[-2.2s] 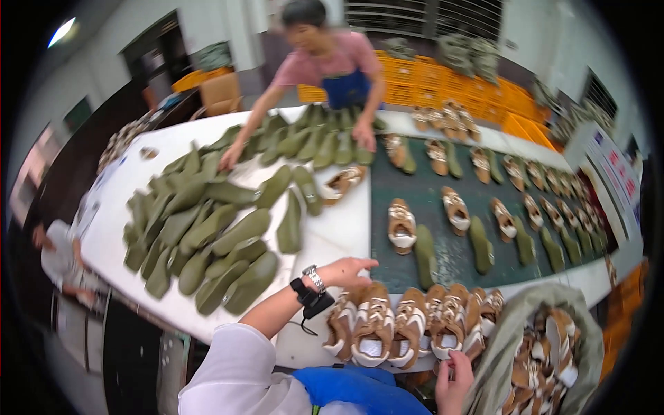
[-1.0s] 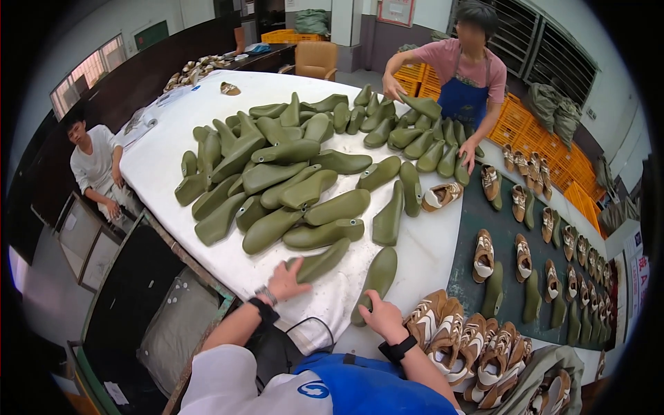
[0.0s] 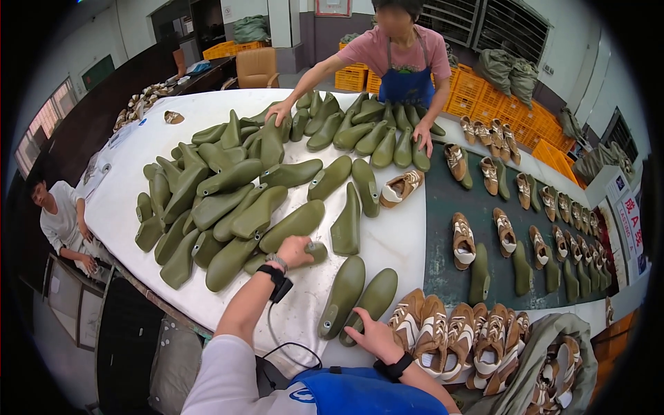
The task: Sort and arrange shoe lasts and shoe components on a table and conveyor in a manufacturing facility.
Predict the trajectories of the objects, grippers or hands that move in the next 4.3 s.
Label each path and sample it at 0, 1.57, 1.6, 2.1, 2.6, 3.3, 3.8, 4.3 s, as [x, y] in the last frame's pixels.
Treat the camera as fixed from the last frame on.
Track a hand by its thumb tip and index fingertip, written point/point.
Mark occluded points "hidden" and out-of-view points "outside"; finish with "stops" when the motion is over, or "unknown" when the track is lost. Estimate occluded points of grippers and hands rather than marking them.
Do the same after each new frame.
green shoe last: [285, 259] [301, 312] stops
green shoe last: [293, 225] [311, 206] [311, 193] [304, 148] stops
green shoe last: [232, 261] [232, 261] [235, 258] [283, 202] [319, 243] [324, 240] [339, 250] [339, 250]
green shoe last: [345, 223] [345, 223] [345, 223] [345, 223] [345, 223] [358, 233] [389, 240] [393, 233]
green shoe last: [365, 187] [365, 187] [365, 187] [365, 187] [365, 187] [365, 187] [365, 187] [367, 206]
left hand: [310, 259]/[309, 246] [316, 212]/[305, 200] [316, 192]/[303, 185] [289, 244]/[288, 205] [311, 249]/[305, 240] [327, 258]/[318, 230] [358, 219]/[352, 192] [376, 225]/[373, 217]
right hand: [347, 330]/[356, 310] [350, 333]/[360, 317] [350, 333]/[360, 317] [347, 332]/[357, 317] [361, 313]/[366, 295] [357, 237]/[358, 247] [407, 252]/[398, 261] [393, 251]/[408, 237]

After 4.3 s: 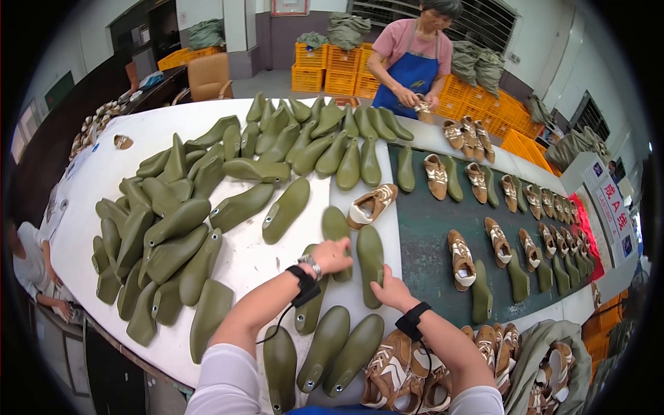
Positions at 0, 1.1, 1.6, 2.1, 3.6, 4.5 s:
green shoe last: [370, 265] [377, 264] [379, 255] [375, 253] [373, 253] [380, 234]
green shoe last: [336, 239] [339, 282] stops
green shoe last: [242, 206] [251, 204] [273, 247] [303, 243] stops
green shoe last: [211, 320] [211, 320] [211, 320] [200, 325] [247, 233] [276, 233]
green shoe last: [200, 267] [200, 267] [200, 267] [200, 267] [200, 267] [186, 283]
left hand: [350, 260]/[345, 248] [234, 209]/[232, 206] [268, 276]/[258, 278] [241, 309]/[219, 277] [252, 252]/[236, 230] [221, 248]/[209, 235]
right hand: [372, 286]/[388, 265] [376, 289]/[394, 268] [379, 278]/[394, 259] [374, 274]/[390, 256] [355, 280]/[374, 256] [371, 265]/[383, 254]

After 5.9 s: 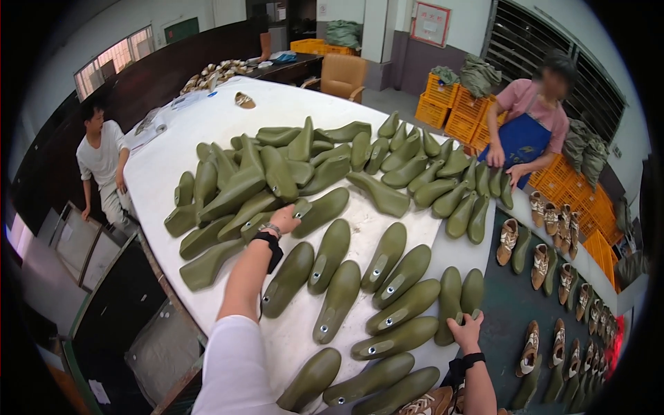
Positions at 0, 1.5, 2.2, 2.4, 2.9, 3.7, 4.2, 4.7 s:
green shoe last: [287, 278] [287, 278] [287, 278] [287, 278] [287, 278] [280, 294] [277, 301] [281, 306]
green shoe last: [320, 212] [321, 266] stops
green shoe last: hidden [300, 227] [300, 227] [300, 227] [309, 219] [394, 196] hidden hidden
green shoe last: [234, 190] [234, 190] [346, 280] [361, 301] stops
green shoe last: [211, 265] [211, 265] [211, 265] [211, 265] [211, 265] [211, 265] [211, 265] [231, 271]
left hand: [301, 221]/[294, 211] [269, 239]/[254, 232] [312, 266]/[336, 250] [328, 257]/[352, 247] [302, 214]/[295, 216] [350, 249]/[349, 237] [278, 324]/[275, 310] [246, 277]/[233, 266]

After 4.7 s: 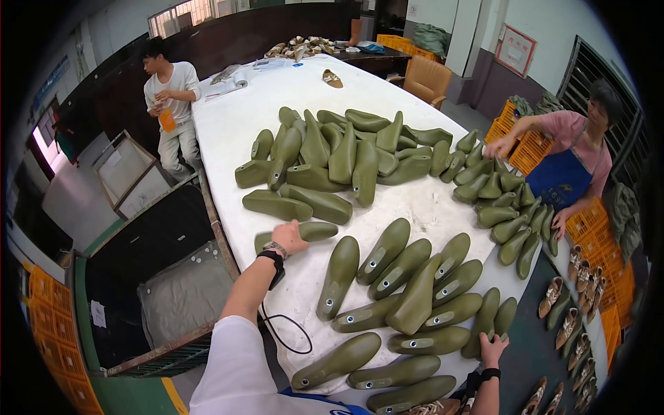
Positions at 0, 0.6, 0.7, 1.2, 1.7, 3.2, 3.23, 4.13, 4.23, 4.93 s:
green shoe last: [504, 316] [508, 327] [508, 334] [514, 373] [523, 401] outside stops
green shoe last: [298, 234] [310, 278] [309, 279] [314, 293] [314, 293] [314, 293] [314, 293] hidden hidden hidden
brown and white sneaker upper: hidden hidden hidden outside outside outside outside [541, 384] stops
left hand: [306, 244]/[295, 230] [311, 276]/[304, 259] [301, 289]/[293, 266] [310, 369]/[314, 349] outside outside outside [513, 391]/[527, 374] [503, 409]/[514, 393] unknown
right hand: [483, 334]/[494, 335] [482, 344]/[490, 344] [485, 346]/[489, 346] [512, 374]/[516, 370] [503, 412]/[504, 408] outside outside unknown

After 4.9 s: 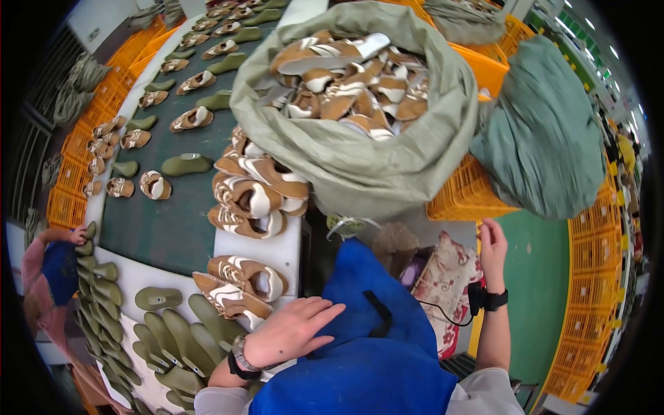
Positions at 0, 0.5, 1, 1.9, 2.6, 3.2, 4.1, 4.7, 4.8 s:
brown and white sneaker upper: hidden [365, 281] [365, 281] [365, 281] [357, 273] [381, 320] [200, 303] [206, 231] [210, 206]
left hand: [330, 339]/[342, 306] [383, 334]/[390, 311] [344, 290]/[335, 282] [356, 274]/[348, 263] [347, 271]/[336, 267] [367, 340]/[387, 329] [162, 294]/[166, 275] [189, 308]/[196, 306] [202, 328]/[198, 332]
right hand: [485, 228]/[482, 221] [445, 299]/[465, 287] [456, 304]/[472, 294] [451, 306]/[468, 297] [447, 302]/[463, 290] [419, 320]/[413, 301] [305, 272]/[288, 264] [292, 210]/[280, 195] [294, 193]/[284, 177]

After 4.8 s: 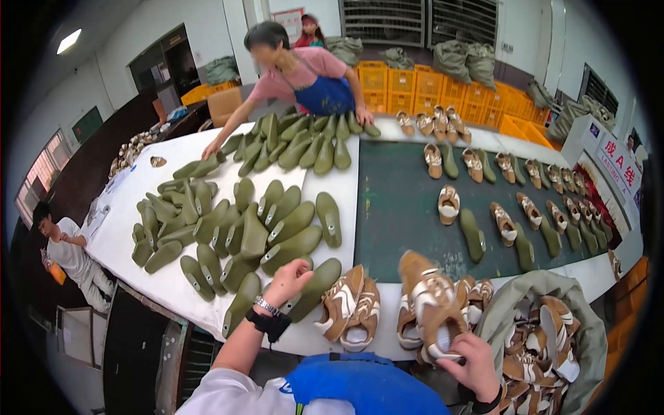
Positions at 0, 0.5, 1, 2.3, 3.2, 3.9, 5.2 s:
green shoe last: [313, 288] [311, 289] [385, 225] [428, 238] stops
brown and white sneaker upper: [433, 308] [441, 309] [457, 304] [407, 226] [406, 211] stops
brown and white sneaker upper: hidden hidden hidden hidden [489, 388] [510, 384] [333, 154]
left hand: [312, 276]/[306, 269] [300, 298]/[291, 295] [379, 228]/[367, 225] [386, 256]/[389, 248] [407, 291]/[421, 280] [424, 383]/[442, 381] [406, 255]/[410, 254]
right hand: [441, 363]/[453, 354] [437, 365]/[450, 356] [445, 365]/[458, 357] [475, 370]/[497, 350] [477, 387]/[499, 379] [511, 395]/[526, 395] [506, 398]/[527, 387]

